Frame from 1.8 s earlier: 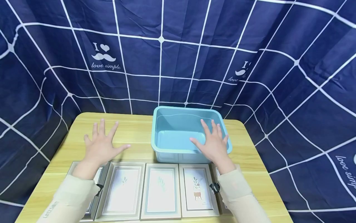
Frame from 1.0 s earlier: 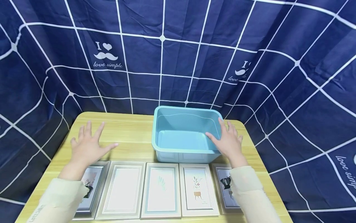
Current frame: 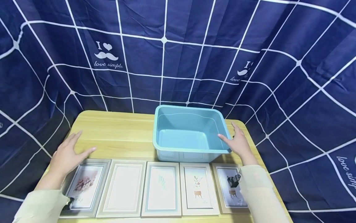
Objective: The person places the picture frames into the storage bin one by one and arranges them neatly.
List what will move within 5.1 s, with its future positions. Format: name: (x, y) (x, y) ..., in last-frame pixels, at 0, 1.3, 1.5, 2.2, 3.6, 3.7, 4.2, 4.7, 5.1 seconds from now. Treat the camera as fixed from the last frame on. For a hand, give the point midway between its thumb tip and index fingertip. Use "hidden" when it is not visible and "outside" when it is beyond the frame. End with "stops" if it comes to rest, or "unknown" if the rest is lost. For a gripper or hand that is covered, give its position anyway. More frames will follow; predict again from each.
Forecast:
silver picture frame with pink flower print: (85, 186) (85, 186) (85, 186) (83, 186) hidden hidden (74, 177) (76, 168) (76, 154)
left hand: (90, 139) (75, 160) (77, 161) (77, 164) unknown

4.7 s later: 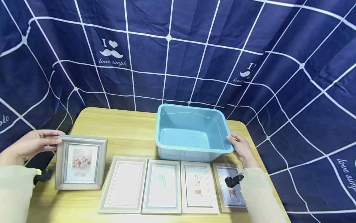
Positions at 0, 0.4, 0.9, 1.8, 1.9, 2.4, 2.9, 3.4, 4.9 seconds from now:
silver picture frame with pink flower print: (82, 163) (83, 149) (91, 131) (119, 106) (124, 101) (149, 90) (168, 90) (178, 102) (168, 125)
left hand: (64, 139) (61, 130) (66, 117) (93, 92) (98, 87) (124, 74) (148, 75) (162, 89) (166, 128)

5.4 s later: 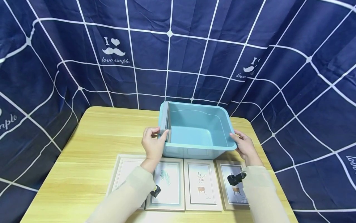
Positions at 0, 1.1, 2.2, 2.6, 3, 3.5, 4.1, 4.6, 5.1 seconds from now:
left hand: (169, 130) (169, 134) (163, 129) (155, 130) (141, 136) (127, 146) (124, 154) (124, 158) (123, 158)

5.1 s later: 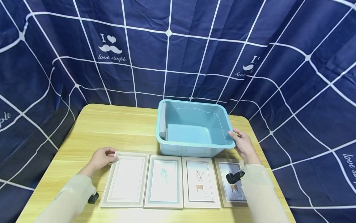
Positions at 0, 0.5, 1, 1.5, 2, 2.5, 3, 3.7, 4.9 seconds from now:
cream picture frame with potted plant print: (126, 178) (124, 176) (122, 173) (120, 169) (120, 160) (119, 141) (118, 113) (127, 78) (186, 86)
left hand: (122, 157) (121, 151) (119, 146) (117, 143) (112, 136) (105, 122) (96, 99) (104, 71) (171, 82)

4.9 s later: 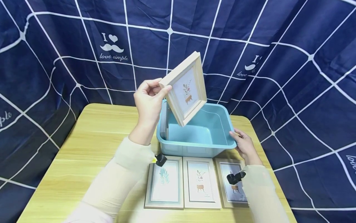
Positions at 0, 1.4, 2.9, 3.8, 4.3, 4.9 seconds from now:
cream picture frame with potted plant print: (186, 90) (177, 116) (170, 120) stops
left hand: (171, 84) (176, 124) (176, 132) stops

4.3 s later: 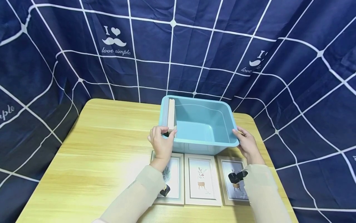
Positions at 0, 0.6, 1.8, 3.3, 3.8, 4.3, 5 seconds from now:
left hand: (177, 130) (176, 130) (163, 134) (158, 157) (157, 156) (158, 155) (158, 151)

